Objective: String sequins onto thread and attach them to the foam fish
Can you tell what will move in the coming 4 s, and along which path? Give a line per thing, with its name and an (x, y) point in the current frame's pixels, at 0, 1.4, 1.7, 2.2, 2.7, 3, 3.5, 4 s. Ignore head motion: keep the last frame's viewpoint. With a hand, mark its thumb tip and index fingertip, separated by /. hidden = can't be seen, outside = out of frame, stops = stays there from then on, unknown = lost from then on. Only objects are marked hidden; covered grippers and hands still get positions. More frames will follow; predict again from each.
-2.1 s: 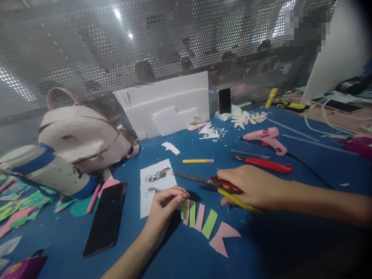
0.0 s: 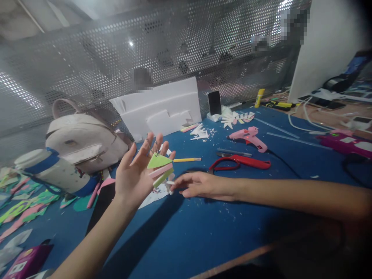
pink and green foam fish: (162, 172) (188, 202) (188, 202) (188, 203) (188, 203) (189, 203) (188, 206) (188, 207)
left hand: (137, 144)/(150, 136) (179, 154)/(185, 153) (180, 161)/(187, 160) (177, 178)/(180, 180) (181, 178)/(182, 183) (179, 175)/(180, 179) (178, 181)/(181, 183) (183, 185)/(183, 179)
right hand: (183, 198)/(172, 188) (192, 190)/(179, 191) (193, 189)/(178, 190) (192, 188)/(178, 191) (192, 189)/(179, 192) (192, 188)/(179, 192) (190, 192)/(177, 195) (191, 196)/(180, 195)

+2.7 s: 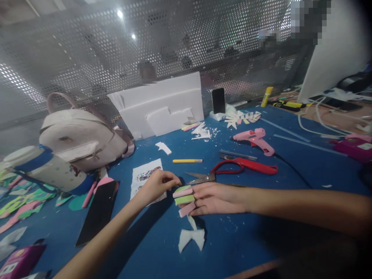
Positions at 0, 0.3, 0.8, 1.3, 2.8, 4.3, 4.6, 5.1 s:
pink and green foam fish: (187, 210) (188, 210) (187, 214) (186, 215) (175, 215) (169, 219) (169, 217) (169, 215)
left hand: (180, 181)/(181, 187) (178, 178)/(179, 182) (177, 186)/(180, 187) (182, 190)/(183, 182) (165, 194)/(165, 186) (156, 201)/(156, 195) (155, 199)/(157, 195) (156, 197)/(157, 189)
right hand: (192, 195)/(177, 197) (192, 194)/(177, 197) (189, 199)/(175, 200) (190, 203)/(178, 201) (194, 187)/(182, 198) (138, 164)/(136, 176) (165, 189)/(152, 191) (161, 189)/(159, 189)

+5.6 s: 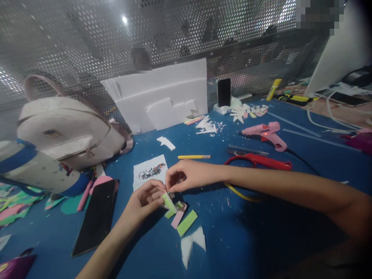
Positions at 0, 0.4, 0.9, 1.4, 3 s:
left hand: (165, 199)/(164, 191) (166, 198)/(163, 191) (162, 192)/(162, 196) (158, 191)/(160, 195) (153, 186)/(151, 193)

